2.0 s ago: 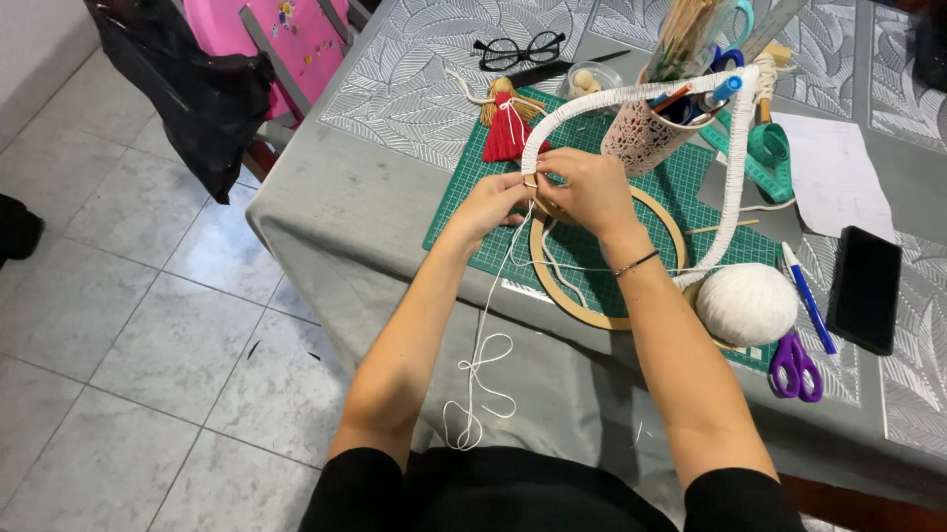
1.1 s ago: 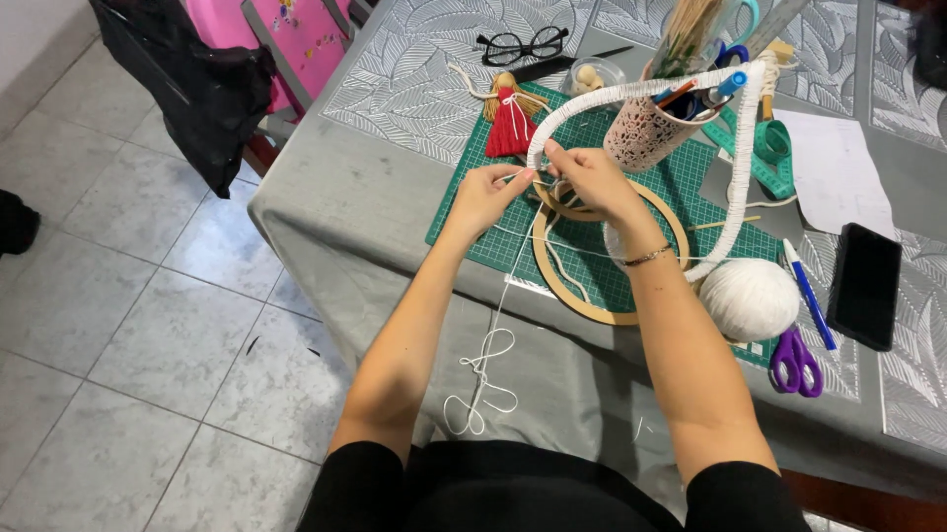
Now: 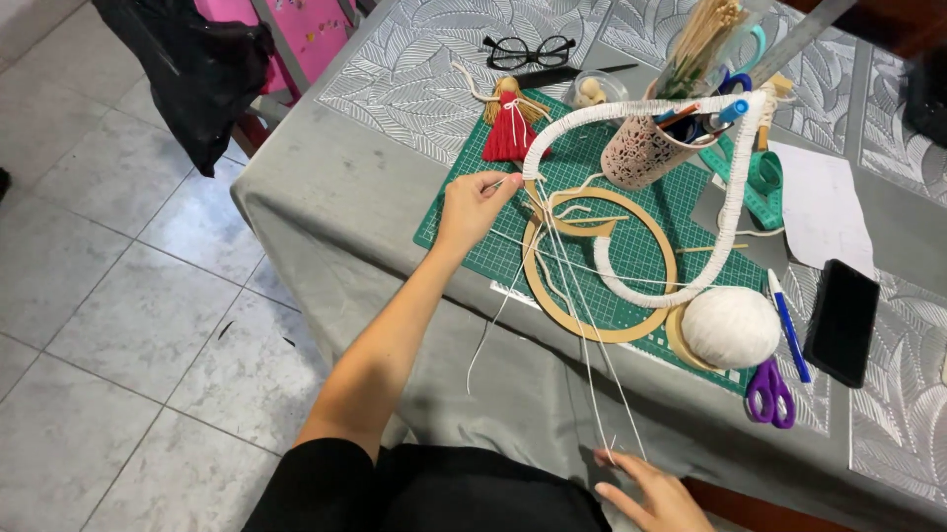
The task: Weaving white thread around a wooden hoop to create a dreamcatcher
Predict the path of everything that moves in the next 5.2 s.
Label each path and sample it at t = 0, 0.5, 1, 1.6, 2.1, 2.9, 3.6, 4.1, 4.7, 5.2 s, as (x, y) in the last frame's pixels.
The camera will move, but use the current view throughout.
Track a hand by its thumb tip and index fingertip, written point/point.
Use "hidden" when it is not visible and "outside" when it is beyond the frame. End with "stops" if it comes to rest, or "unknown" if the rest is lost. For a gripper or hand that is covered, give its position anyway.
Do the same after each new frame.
heart-shaped wooden hoop wrapped in white thread: (644, 195) (639, 195) (638, 196) (636, 198) (643, 200) (637, 197) (637, 197) (634, 196) (650, 170) (702, 164)
length of white thread: (577, 310) (560, 297) (552, 283) (553, 290) (557, 300) (558, 291) (557, 291) (556, 308) stops
left hand: (519, 178)/(523, 187) (515, 181)/(515, 182) (515, 179)/(516, 182) (510, 176)/(520, 194) (507, 178)/(515, 194) (442, 207)/(439, 198) (500, 188)/(501, 192) (526, 203)/(523, 197) (532, 130)/(539, 128) (598, 103)/(602, 99)
right hand: (598, 486)/(594, 452) (567, 223)/(571, 214) (552, 207)/(560, 212) (688, 361)/(663, 364) (561, 236)/(570, 228) (555, 184)/(561, 183) (543, 181)/(547, 178) (673, 149)/(697, 144) (729, 171)/(749, 167) (766, 192)/(773, 186)

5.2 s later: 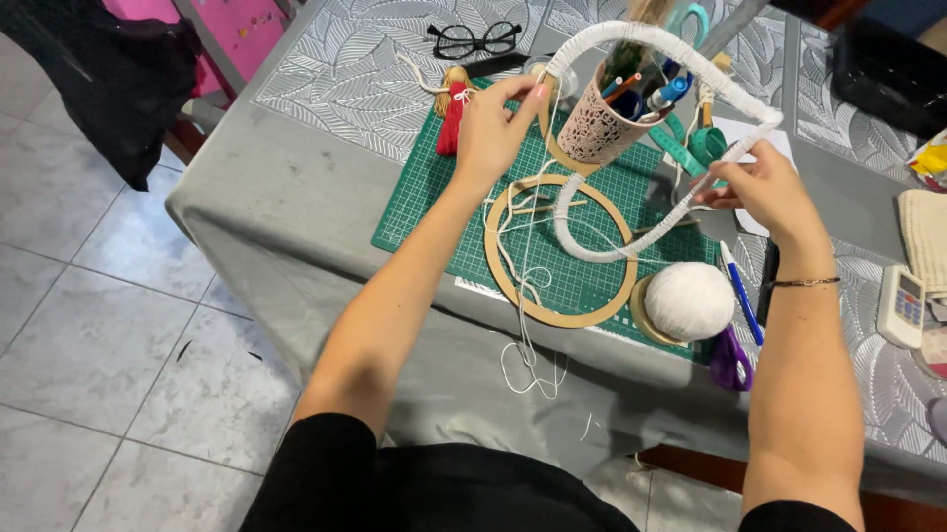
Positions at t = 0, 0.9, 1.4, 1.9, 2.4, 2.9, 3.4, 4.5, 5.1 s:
heart-shaped wooden hoop wrapped in white thread: (651, 142) (652, 170) stops
length of white thread: (524, 296) (524, 296) (524, 275) (534, 267) stops
left hand: (545, 86)/(549, 82) (562, 113)/(569, 116) (570, 90)/(565, 97) (573, 72)/(574, 87) (572, 91)/(571, 107) (556, 67)/(548, 92) (585, 104)/(537, 99) (582, 109)/(540, 103) (566, 96)/(545, 99)
right hand: (712, 165)/(718, 159) (706, 176)/(711, 186) (582, 106)/(576, 114) (604, 97)/(594, 108) (618, 110)/(616, 107) (605, 110)/(589, 121) (630, 101)/(601, 123) (587, 126)/(577, 135) (572, 117)/(570, 112)

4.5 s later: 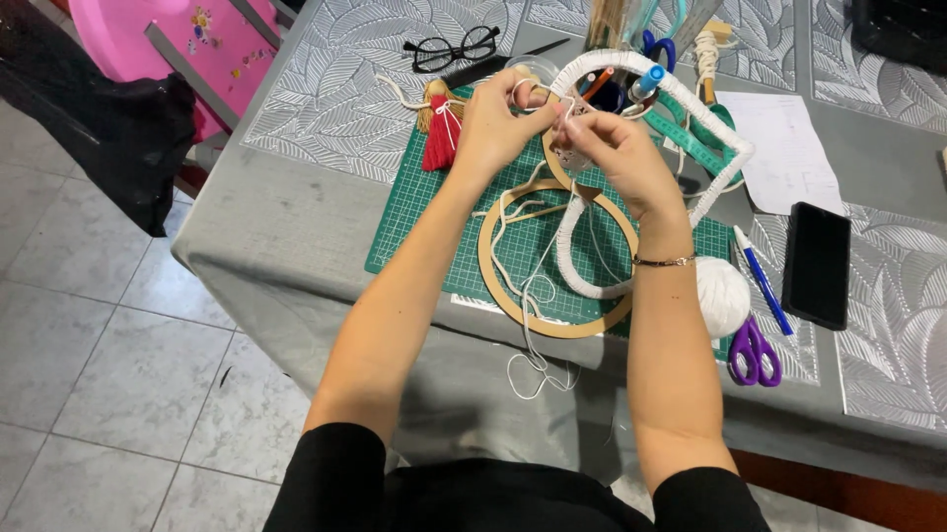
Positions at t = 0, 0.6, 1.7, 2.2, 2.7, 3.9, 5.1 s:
length of white thread: (533, 278) (538, 274) (537, 266) (537, 265) (554, 266) (439, 232) (467, 164)
left hand: (560, 110)/(514, 110) (543, 98)/(521, 104) (547, 91)/(546, 108) (534, 84)/(529, 86) (513, 84)/(512, 108) (350, 245)/(357, 211) (551, 108)/(544, 120)
right hand: (565, 128)/(557, 137) (550, 119)/(548, 114) (566, 100)/(553, 126) (550, 95)/(562, 118) (549, 97)/(564, 120) (555, 95)/(555, 115) (569, 112)/(564, 94)

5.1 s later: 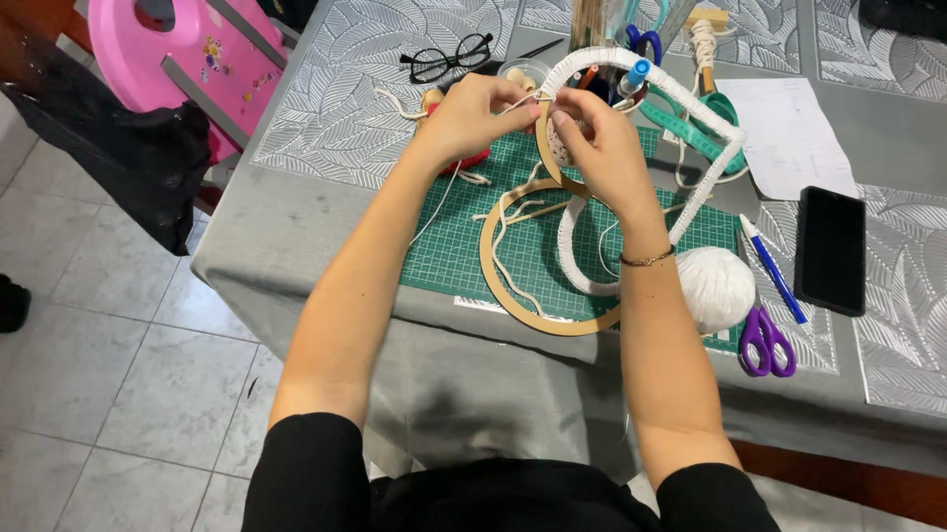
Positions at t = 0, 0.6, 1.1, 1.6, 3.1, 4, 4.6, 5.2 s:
length of white thread: (462, 170) (538, 90) (536, 95) (561, 102) (513, 129) (535, 102) (534, 110) (534, 111)
left hand: (540, 110)/(534, 122) (543, 79)/(540, 100) (528, 76)/(526, 101) (580, 127)/(587, 125) (517, 106)/(504, 126) (534, 101)/(535, 97) (531, 116)/(528, 133) (528, 120)/(521, 123)
right hand: (556, 113)/(552, 95) (559, 97)/(556, 107) (559, 104)/(558, 115) (587, 97)/(575, 116) (575, 100)/(575, 104) (539, 111)/(546, 137) (536, 112)/(538, 134) (562, 116)/(574, 116)

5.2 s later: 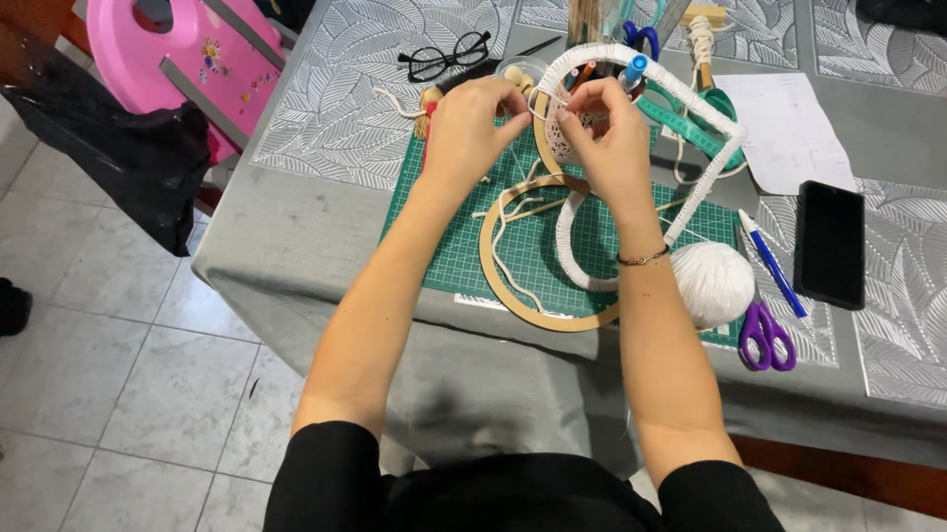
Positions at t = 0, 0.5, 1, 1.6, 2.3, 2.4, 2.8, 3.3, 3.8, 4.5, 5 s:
length of white thread: (533, 106) (532, 113) (529, 126) (558, 98) (655, 107) (655, 116) (610, 176) (556, 135) (610, 160) (547, 98) (547, 95)
left hand: (526, 116)/(520, 119) (528, 108)/(525, 110) (533, 114)/(552, 105) (505, 91)/(517, 107) (468, 90)/(480, 106) (464, 92)/(474, 107) (468, 98)/(477, 114) (475, 105)/(486, 121) (456, 111)/(465, 126) (532, 85)/(531, 99) (537, 87)/(538, 94)
right hand: (561, 110)/(572, 110) (546, 116)/(543, 108) (545, 127)/(541, 122) (610, 89)/(607, 89) unknown

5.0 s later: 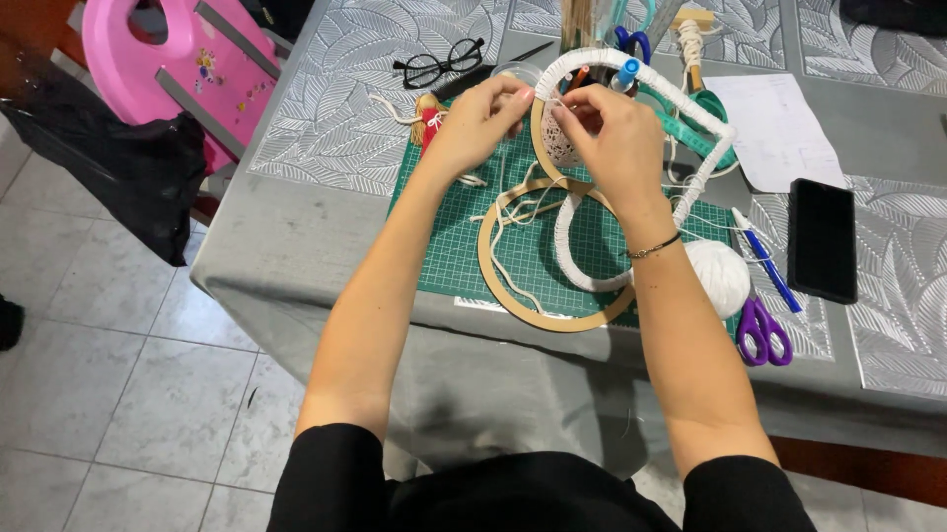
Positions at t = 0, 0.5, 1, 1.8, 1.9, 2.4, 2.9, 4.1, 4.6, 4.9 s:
length of white thread: (542, 100) (538, 97) (540, 106) (541, 103) (541, 106) (532, 112) (534, 108) (531, 99) (528, 100) (522, 107)
left hand: (532, 93)/(533, 100) (518, 87)/(527, 110) (528, 85)/(522, 99) (542, 106)/(495, 110) (542, 107)/(494, 111) (523, 98)/(515, 103) (530, 107)/(530, 113) (534, 107)/(526, 101) (529, 106)/(525, 109) (503, 90)/(503, 115)
right hand: (554, 105)/(563, 104) (558, 114)/(568, 106) (562, 108)/(553, 129) (565, 112)/(549, 126) (558, 119)/(543, 133) (540, 119)/(542, 112) (536, 112)/(554, 107) (530, 99)/(546, 127) stops

